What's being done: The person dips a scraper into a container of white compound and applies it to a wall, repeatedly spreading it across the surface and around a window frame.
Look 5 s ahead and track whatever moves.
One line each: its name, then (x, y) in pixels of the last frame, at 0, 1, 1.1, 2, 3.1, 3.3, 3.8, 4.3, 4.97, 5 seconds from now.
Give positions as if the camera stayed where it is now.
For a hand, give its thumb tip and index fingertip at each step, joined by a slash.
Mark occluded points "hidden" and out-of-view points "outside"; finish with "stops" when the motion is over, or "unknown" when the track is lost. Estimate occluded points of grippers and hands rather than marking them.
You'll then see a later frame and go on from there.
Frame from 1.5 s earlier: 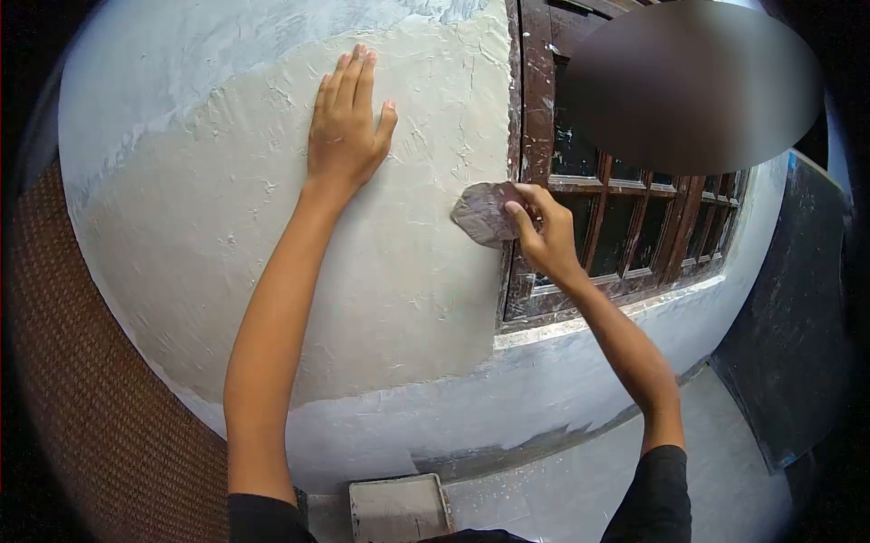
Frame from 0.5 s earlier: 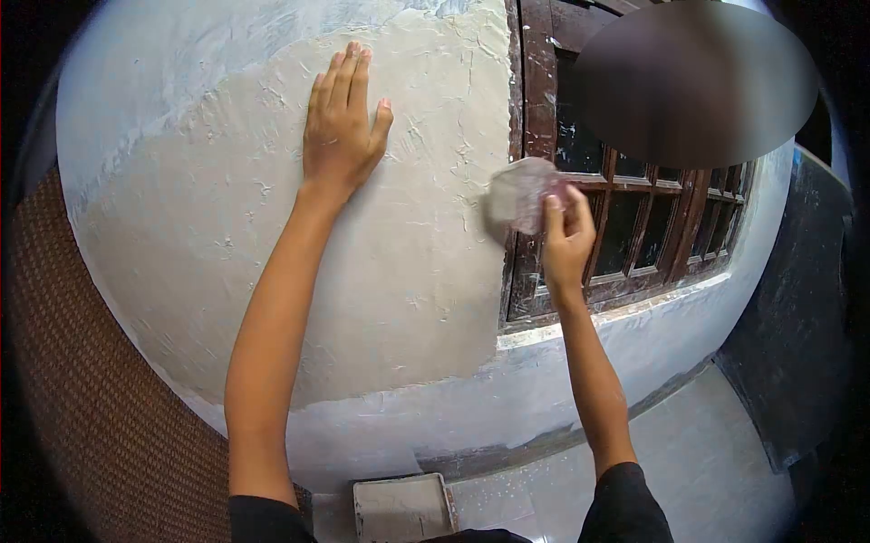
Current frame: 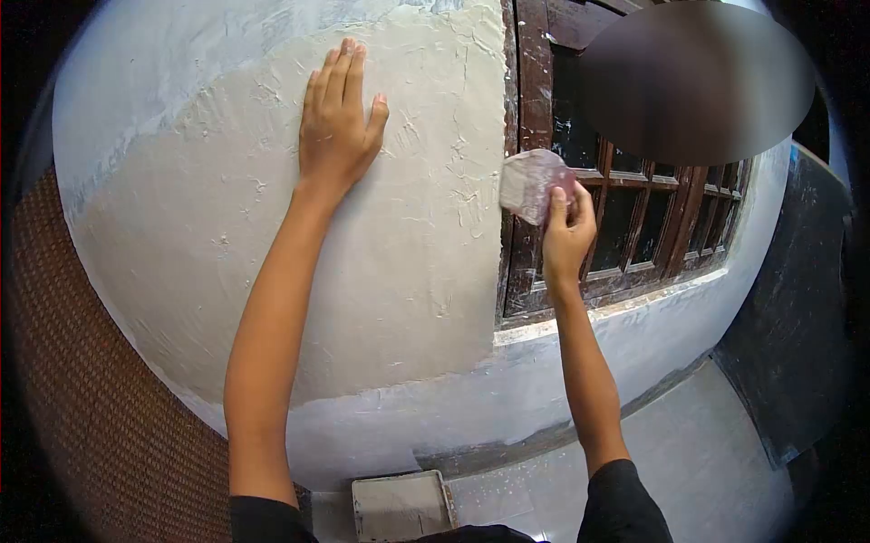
plaster-coated red plastic scraper: (537, 186) (530, 198) (499, 209) (491, 186) (537, 67) (499, 62) (544, 42) (544, 61) (511, 106) (495, 116)
right hand: (557, 188)/(560, 180) (548, 202)/(551, 190) (522, 208)/(526, 196) (517, 186)/(521, 174) (559, 64)/(565, 56) (524, 50)/(528, 38) (565, 39)/(574, 30) (569, 57)/(573, 47) (530, 107)/(532, 93) (522, 112)/(524, 97)

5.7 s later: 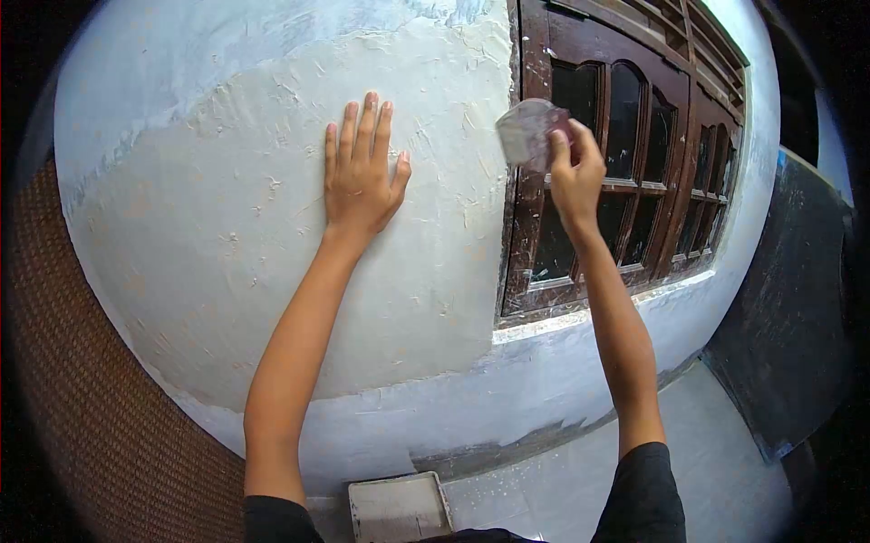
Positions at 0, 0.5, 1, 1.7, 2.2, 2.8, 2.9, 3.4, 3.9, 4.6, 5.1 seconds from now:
plaster-coated red plastic scraper: (533, 134) (494, 199) (483, 230) (545, 156) (534, 152) (538, 120) (542, 114) (541, 76) (514, 84) (482, 127) (508, 78)
right hand: (556, 134)/(561, 124) (519, 191)/(519, 177) (507, 220)/(508, 204) (565, 158)/(568, 146) (555, 152)/(558, 142) (563, 119)/(564, 109) (562, 113)/(563, 102) (564, 72)/(569, 63) (537, 79)/(545, 70) (510, 116)/(508, 100) (535, 70)/(538, 60)

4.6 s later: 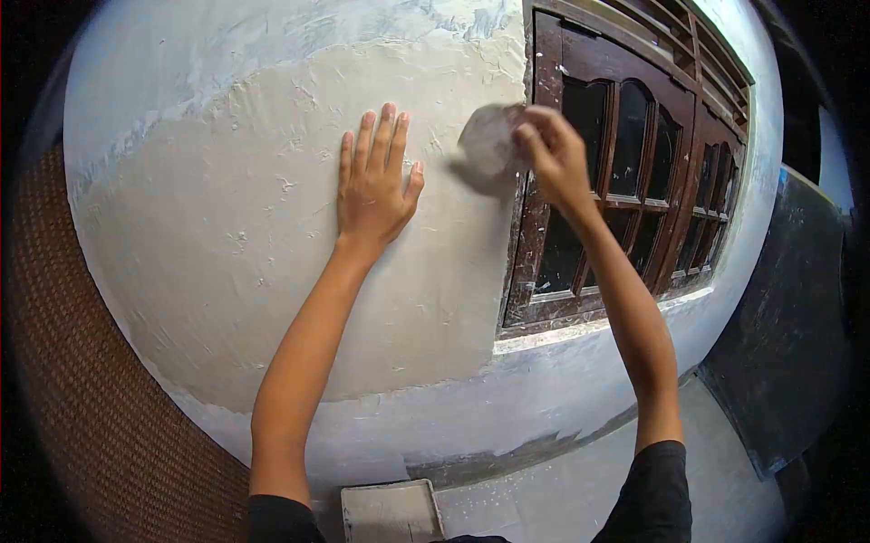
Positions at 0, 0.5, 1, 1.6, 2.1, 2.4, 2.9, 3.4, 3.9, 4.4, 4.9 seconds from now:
plaster-coated red plastic scraper: (493, 140) (521, 92) (514, 98) (494, 79) (508, 75) (512, 80) (533, 69) (547, 54) (525, 55) (492, 88) (507, 110)
right hand: (521, 130)/(520, 114) (547, 86)/(550, 76) (540, 92)/(542, 80) (521, 64)/(522, 53) (533, 59)/(538, 46) (535, 64)/(535, 49) (561, 61)/(561, 45) (572, 50)/(577, 39) (548, 50)/(548, 39) (510, 69)/(507, 54) (529, 96)/(529, 82)

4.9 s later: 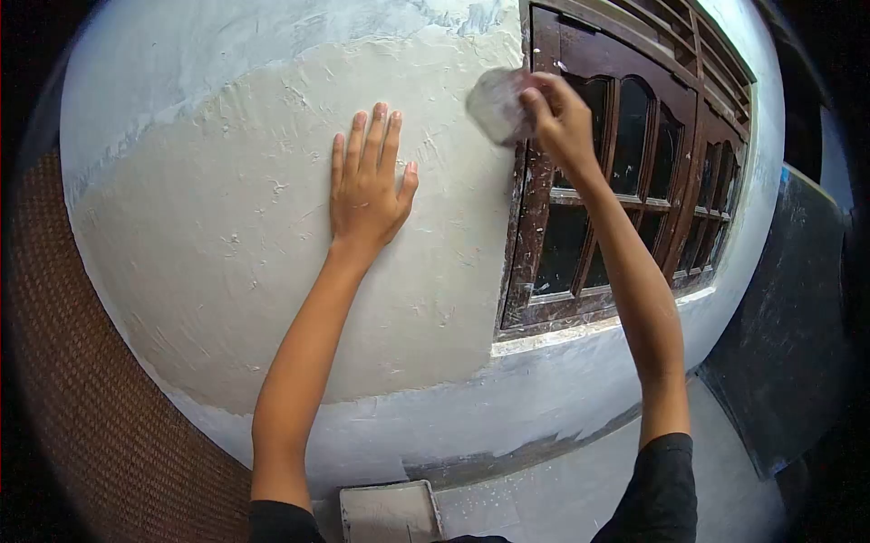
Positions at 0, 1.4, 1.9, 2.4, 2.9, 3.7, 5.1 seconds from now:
plaster-coated red plastic scraper: (503, 106) (549, 178) (504, 234) (492, 253) (461, 346) (414, 518) (417, 530)
right hand: (526, 92)/(526, 77) (571, 183)/(572, 175) (528, 231)/(533, 217) (514, 248)/(521, 236) (478, 353)/(484, 340) (423, 520)/(422, 516) (416, 528)/(415, 526)

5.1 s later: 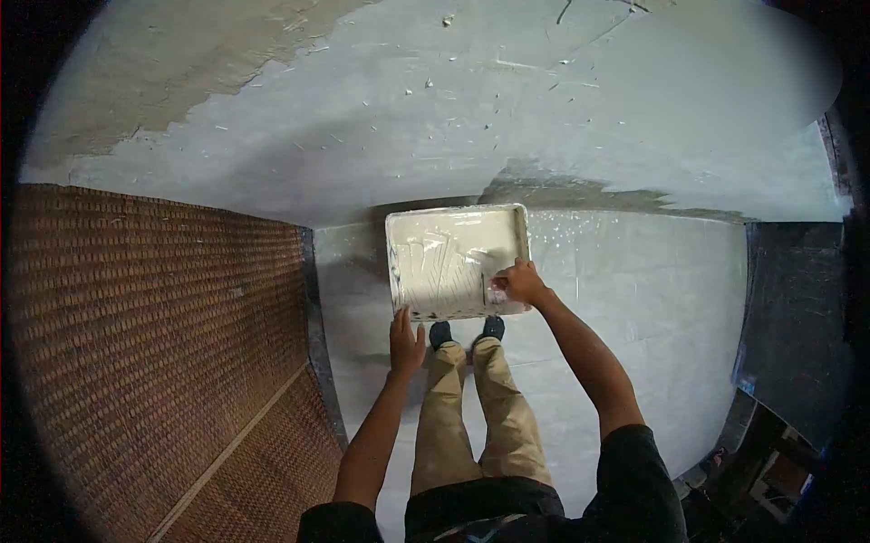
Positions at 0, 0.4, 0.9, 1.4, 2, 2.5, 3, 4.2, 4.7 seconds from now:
plaster-coated red plastic scraper: (498, 289) (524, 289) (695, 221) hidden hidden hidden hidden hidden hidden
left hand: (420, 324)/(405, 304) (438, 313)/(423, 288) (577, 215)/(574, 147) unknown
right hand: (497, 287)/(494, 281) (528, 277)/(523, 274) (716, 239)/(700, 206) unknown

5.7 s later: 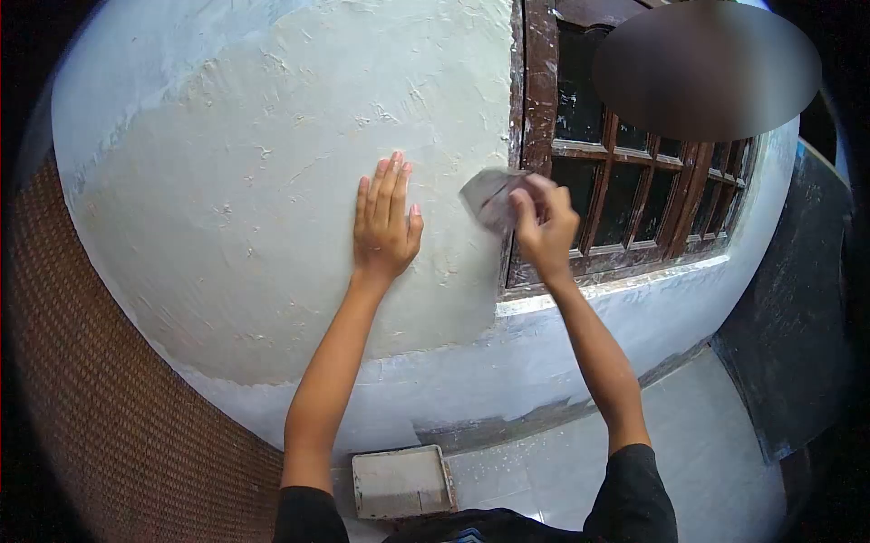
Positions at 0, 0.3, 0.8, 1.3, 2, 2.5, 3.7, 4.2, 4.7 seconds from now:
plaster-coated red plastic scraper: (496, 200) (471, 266) (502, 257) (527, 255) (497, 263) (493, 236) (537, 142) (518, 224) (531, 242)
right hand: (517, 195)/(525, 179) (491, 261)/(496, 245) (520, 254)/(527, 240) (542, 254)/(546, 244) (512, 256)/(517, 244) (511, 228)/(511, 211) (559, 140)/(564, 126) (538, 222)/(544, 210) (547, 239)/(551, 231)

